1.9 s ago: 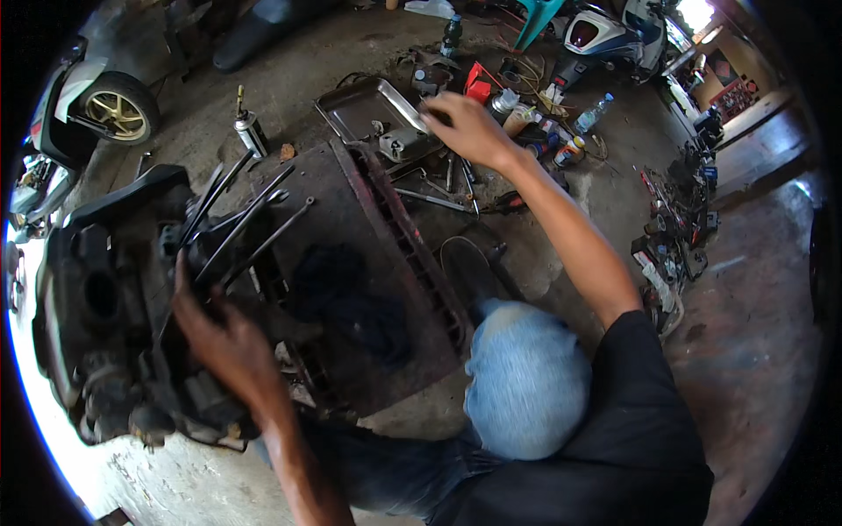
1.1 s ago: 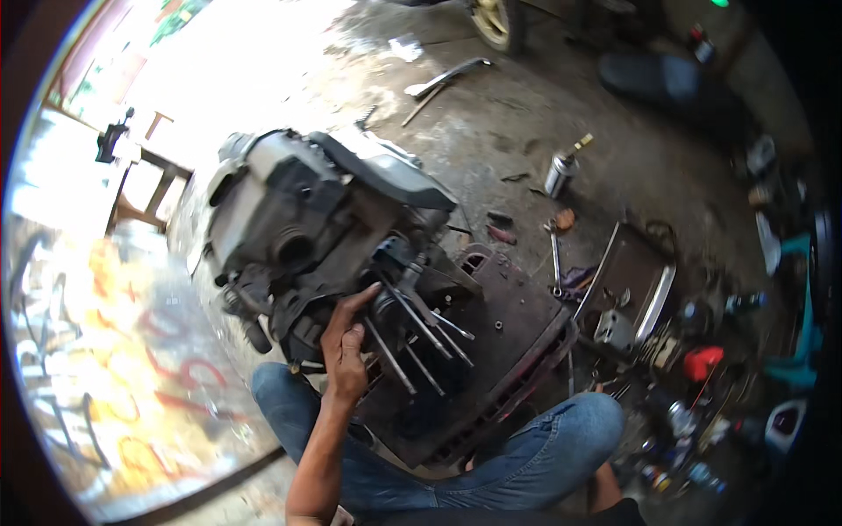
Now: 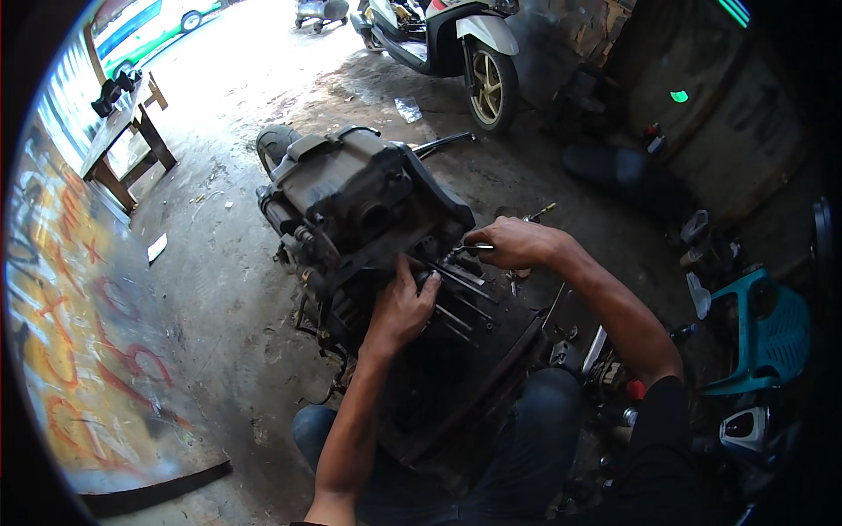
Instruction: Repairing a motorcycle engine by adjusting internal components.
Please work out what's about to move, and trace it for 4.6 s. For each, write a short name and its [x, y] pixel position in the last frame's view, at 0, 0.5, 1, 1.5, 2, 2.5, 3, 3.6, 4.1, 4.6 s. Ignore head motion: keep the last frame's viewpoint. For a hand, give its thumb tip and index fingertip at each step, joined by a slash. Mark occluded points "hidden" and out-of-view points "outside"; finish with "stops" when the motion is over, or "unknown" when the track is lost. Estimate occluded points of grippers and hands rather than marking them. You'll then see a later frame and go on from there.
small metal socket wrench: [474, 249] [460, 251] [459, 251] [456, 256] [455, 257] [453, 258] [471, 235] [455, 248] [454, 254] [459, 256]
left hand: [433, 277]/[413, 272] [443, 257]/[429, 230] [429, 259]/[431, 252] [429, 259]/[431, 256] stops
right hand: [483, 259]/[471, 246] [482, 261]/[467, 247] [475, 265]/[467, 252] [464, 263]/[470, 265] [461, 262]/[470, 265] [460, 265]/[469, 266] [476, 243]/[481, 245] [481, 257]/[478, 257] [475, 259]/[476, 262] [471, 260]/[476, 261]

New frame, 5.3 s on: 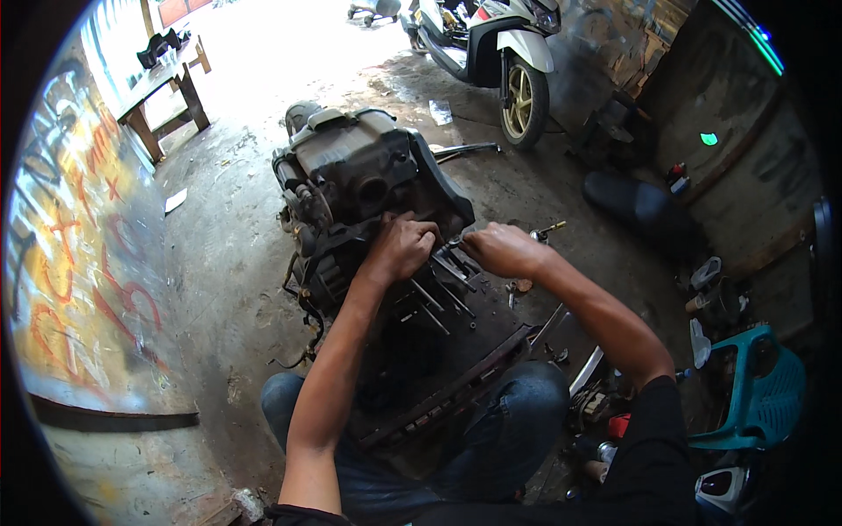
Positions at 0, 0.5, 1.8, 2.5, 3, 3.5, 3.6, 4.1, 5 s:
right hand: [465, 245]/[475, 249] [463, 255]/[467, 253] [476, 244]/[486, 247] [464, 242]/[471, 243] [457, 258]/[458, 252] [461, 245]/[469, 245] [463, 248]/[469, 248] [471, 247]/[473, 244] [477, 249]/[477, 248]

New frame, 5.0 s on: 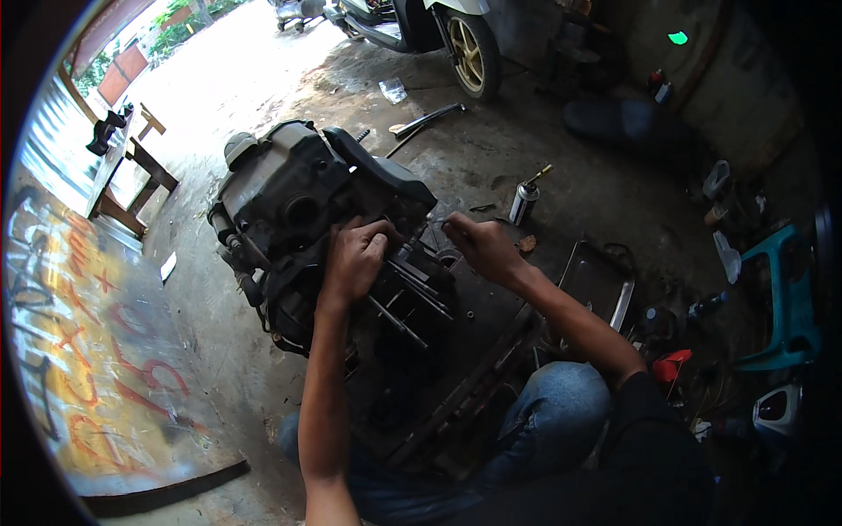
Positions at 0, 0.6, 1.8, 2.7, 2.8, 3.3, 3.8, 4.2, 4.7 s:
small metal socket wrench: [437, 221] [419, 233] [432, 229] [429, 232] [428, 232] [446, 225] [428, 225] [431, 231] [432, 232]
right hand: [450, 230]/[452, 228] [444, 237]/[445, 236] [444, 235]/[444, 226] [440, 239]/[446, 233] [443, 238]/[450, 232] [456, 228]/[454, 225] [437, 233]/[440, 226] [443, 230]/[445, 226] [434, 248]/[426, 232]

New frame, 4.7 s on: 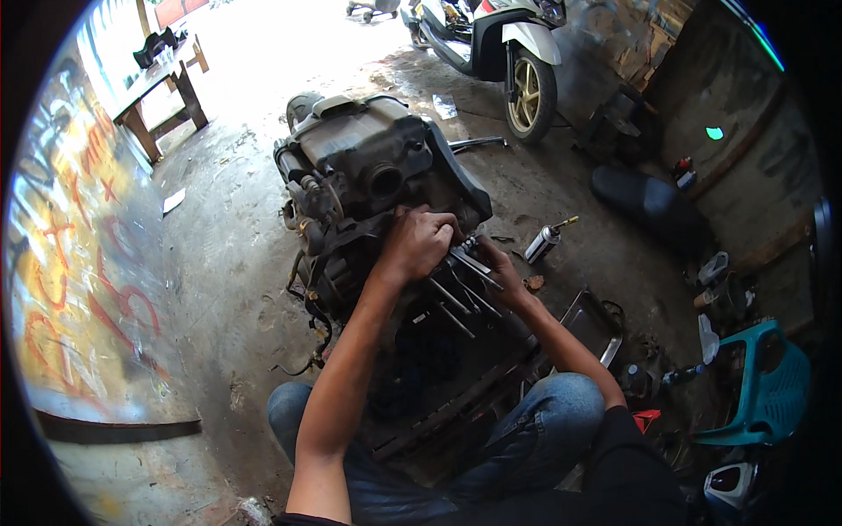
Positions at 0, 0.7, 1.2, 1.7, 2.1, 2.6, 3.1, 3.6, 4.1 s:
left hand: [448, 230]/[454, 235] [452, 231]/[452, 233] [451, 231]/[452, 233] [456, 234]/[452, 231] [462, 238]/[457, 228] [460, 234]/[457, 227] [461, 233]/[459, 228] [458, 233]/[455, 231] [380, 270]/[382, 255]
right hand: [471, 258]/[466, 242] [501, 255]/[484, 237] [493, 254]/[475, 239] [477, 253]/[472, 235] [477, 239]/[471, 235] [472, 252]/[472, 251] [483, 243]/[479, 242] [480, 249]/[477, 247] [475, 246]/[469, 246]

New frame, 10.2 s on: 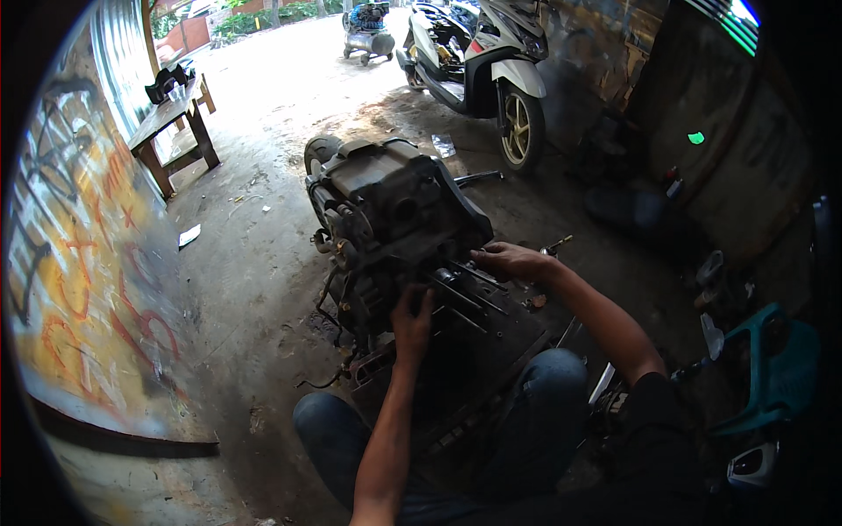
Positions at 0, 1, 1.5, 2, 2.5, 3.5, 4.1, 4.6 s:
right hand: [472, 254]/[484, 272] [473, 255]/[476, 268] [474, 257]/[475, 265] [475, 256]/[478, 271] [474, 257]/[475, 266] [476, 254]/[471, 258] stops

